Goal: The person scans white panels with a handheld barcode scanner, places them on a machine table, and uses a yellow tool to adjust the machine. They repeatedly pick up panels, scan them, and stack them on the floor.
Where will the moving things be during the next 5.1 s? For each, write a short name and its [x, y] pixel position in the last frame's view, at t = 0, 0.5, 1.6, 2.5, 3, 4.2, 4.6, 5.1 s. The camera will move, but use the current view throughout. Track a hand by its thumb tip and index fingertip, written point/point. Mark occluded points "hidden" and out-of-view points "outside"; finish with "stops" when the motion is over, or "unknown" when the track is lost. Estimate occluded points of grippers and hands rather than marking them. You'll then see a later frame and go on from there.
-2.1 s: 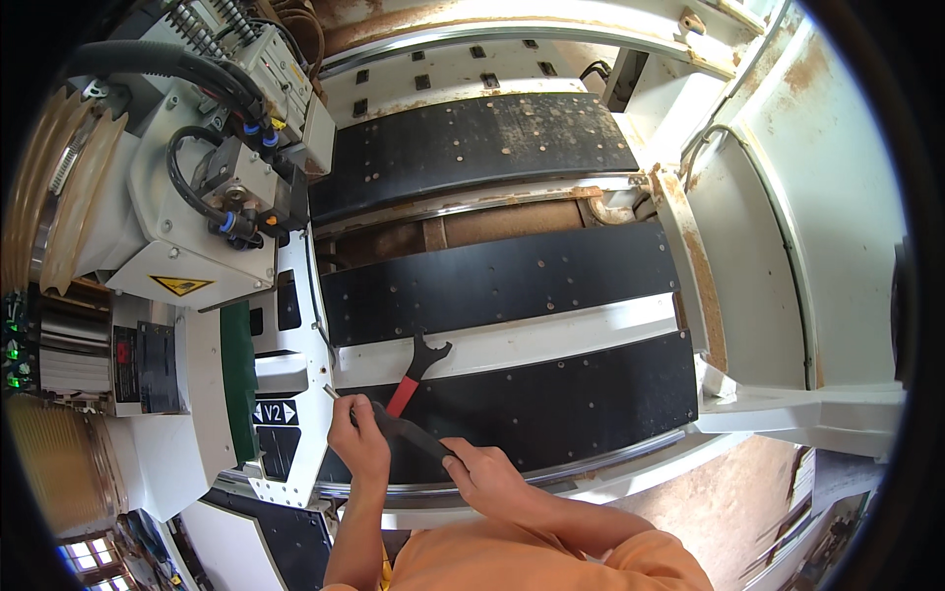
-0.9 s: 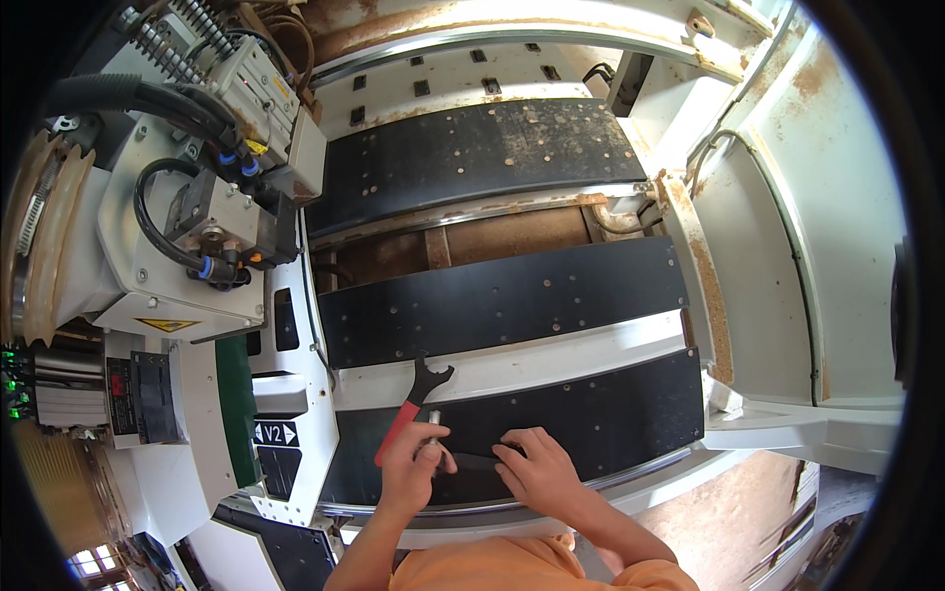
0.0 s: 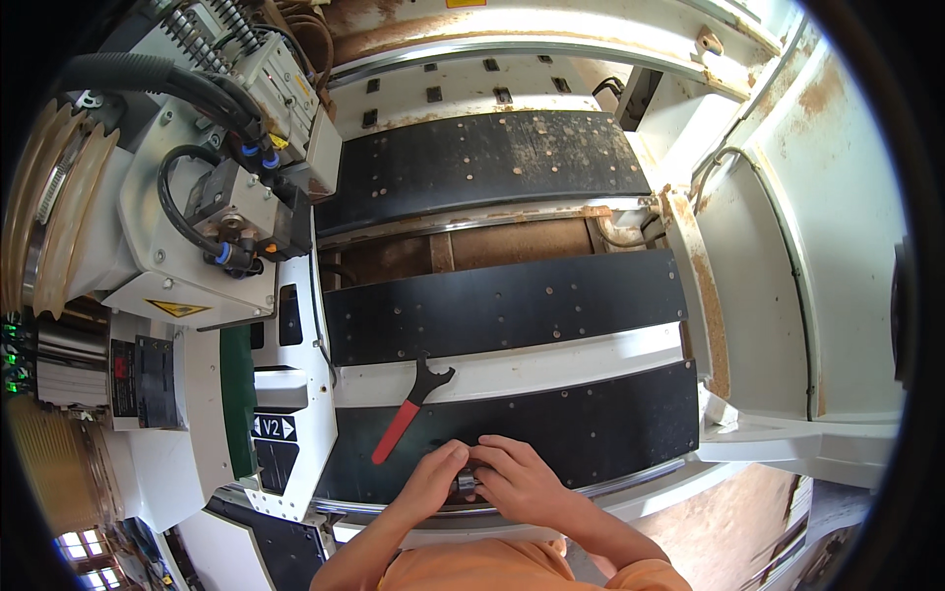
round dark collet nut: [465, 482] [453, 462] [449, 467] [408, 504] [442, 470] outside outside outside
silver router bit: hidden hidden hidden [506, 484] [493, 505] outside outside outside
left hand: [465, 450]/[478, 460] [469, 454]/[457, 456] [458, 458]/[450, 465] [388, 479]/[412, 489] [428, 446]/[447, 451] outside outside outside
right hand: [483, 487]/[481, 471] [469, 482]/[474, 465] [463, 493]/[472, 484] [518, 499]/[528, 494] [517, 533]/[529, 525] outside outside outside

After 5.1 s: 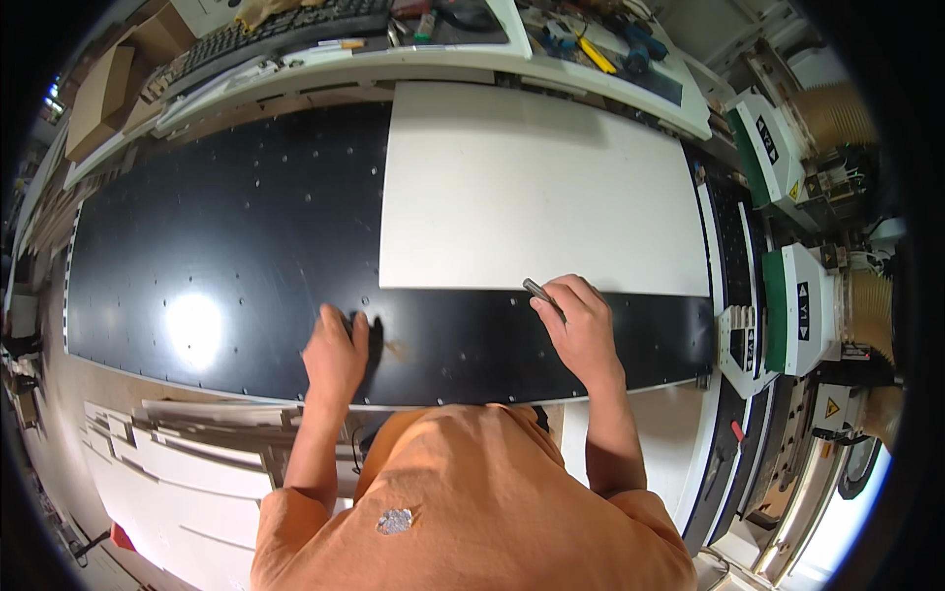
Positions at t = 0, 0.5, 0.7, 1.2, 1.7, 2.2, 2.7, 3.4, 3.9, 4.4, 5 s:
round dark collet nut: [345, 324] [347, 315] [351, 316] [323, 321] [307, 330] [291, 395] [333, 377] [397, 372] [419, 402] [427, 408] [434, 337]
silver router bit: [540, 294] [460, 29] [452, 31] [460, 34] stops
yellow air blow gun: hidden hidden hidden hidden hidden [598, 391] [569, 485] [524, 502] [665, 430] [584, 372] [579, 387]
left hand: [365, 319]/[341, 319] [362, 315]/[341, 317] [364, 319]/[346, 318] [329, 317]/[309, 321] [321, 320]/[302, 323] [274, 376]/[293, 382] [322, 359]/[338, 361] [393, 349]/[404, 354] [422, 378]/[431, 394] [432, 387]/[436, 396] [450, 331]/[438, 334]
right hand: [538, 299]/[547, 292] [472, 39]/[485, 36] [468, 40]/[482, 36] [643, 286]/[650, 282] [595, 395]/[598, 393] [587, 381]/[584, 377] [567, 478]/[558, 475] [521, 508]/[528, 500] [638, 418]/[632, 413] [567, 364]/[574, 362] [651, 331]/[660, 324]

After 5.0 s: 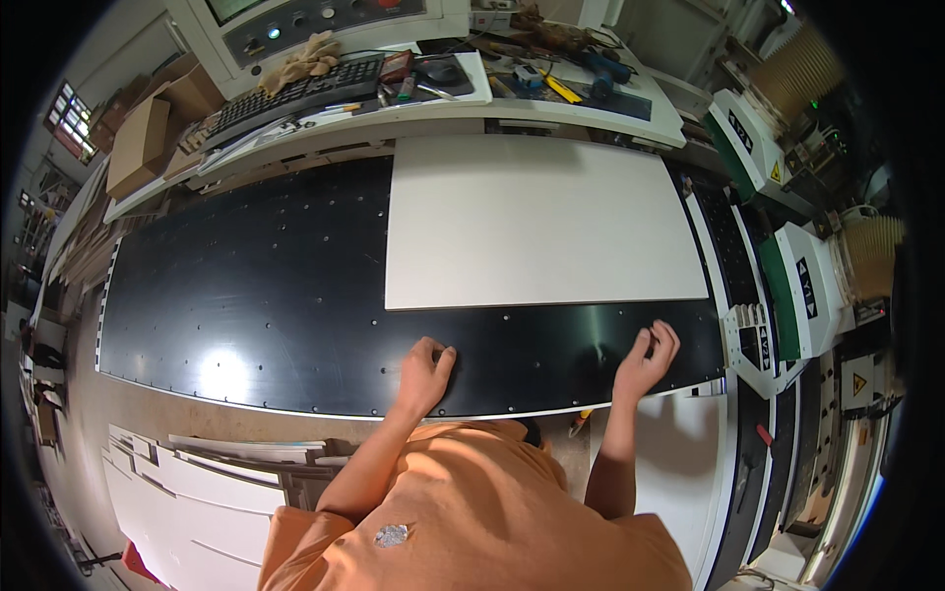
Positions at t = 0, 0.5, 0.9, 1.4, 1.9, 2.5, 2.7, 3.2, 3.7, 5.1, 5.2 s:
round dark collet nut: [437, 356] [448, 363] [434, 354] [423, 342] [410, 352] [415, 358] [396, 369] [409, 360] [431, 367] hidden hidden
white panel with barcode label: [543, 219] [543, 219] [543, 219] [543, 219] [543, 219] [543, 219] [543, 219] [543, 219] [543, 219] [511, 300] [557, 278]
left hand: [451, 349]/[442, 355] [464, 359]/[447, 349] [443, 354]/[434, 339] [440, 338]/[422, 336] [407, 320]/[414, 342] [417, 325]/[420, 348] [398, 334]/[399, 364] [420, 349]/[397, 357] [444, 364]/[418, 362] [518, 442]/[519, 451] [519, 440]/[521, 449]
right hand: [646, 333]/[653, 325] [508, 257]/[507, 244] [570, 363]/[582, 352] [571, 371]/[579, 365] [547, 457]/[551, 448] [564, 526]/[562, 528] [562, 539]/[561, 542] [595, 486]/[591, 485] [576, 324]/[588, 301] [658, 415]/[662, 390] [701, 415]/[720, 399]

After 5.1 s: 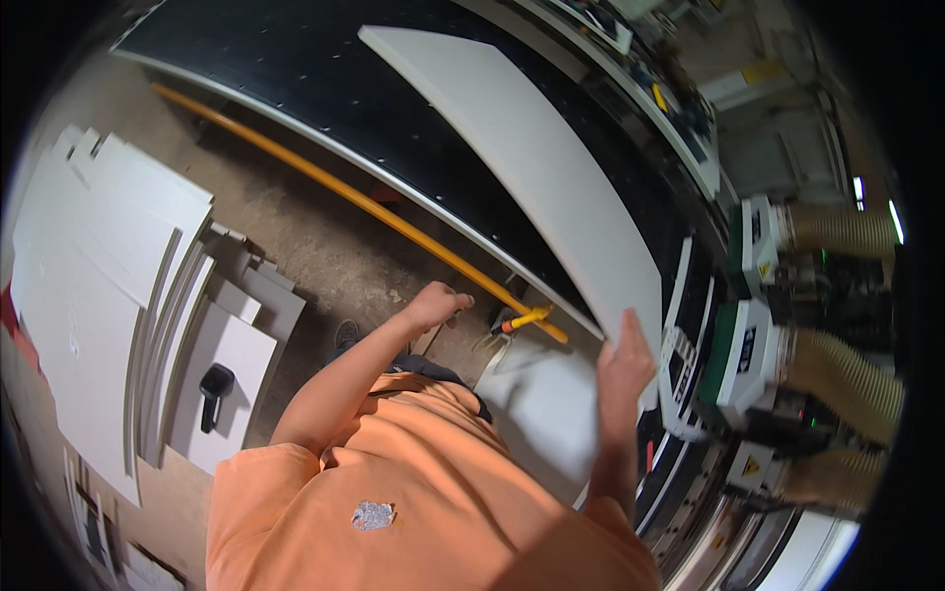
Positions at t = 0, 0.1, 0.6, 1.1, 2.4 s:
round dark collet nut: hidden hidden [470, 302] [371, 381] outside
white panel with barcode label: [546, 177] [607, 172] [608, 281] [520, 323] outside
left hand: [473, 297]/[464, 312] [477, 295]/[468, 309] [487, 280]/[488, 296] [386, 358]/[381, 382] outside
right hand: [614, 339]/[631, 314] [671, 332]/[690, 328] [755, 397]/[744, 437] [737, 415]/[728, 417] unknown

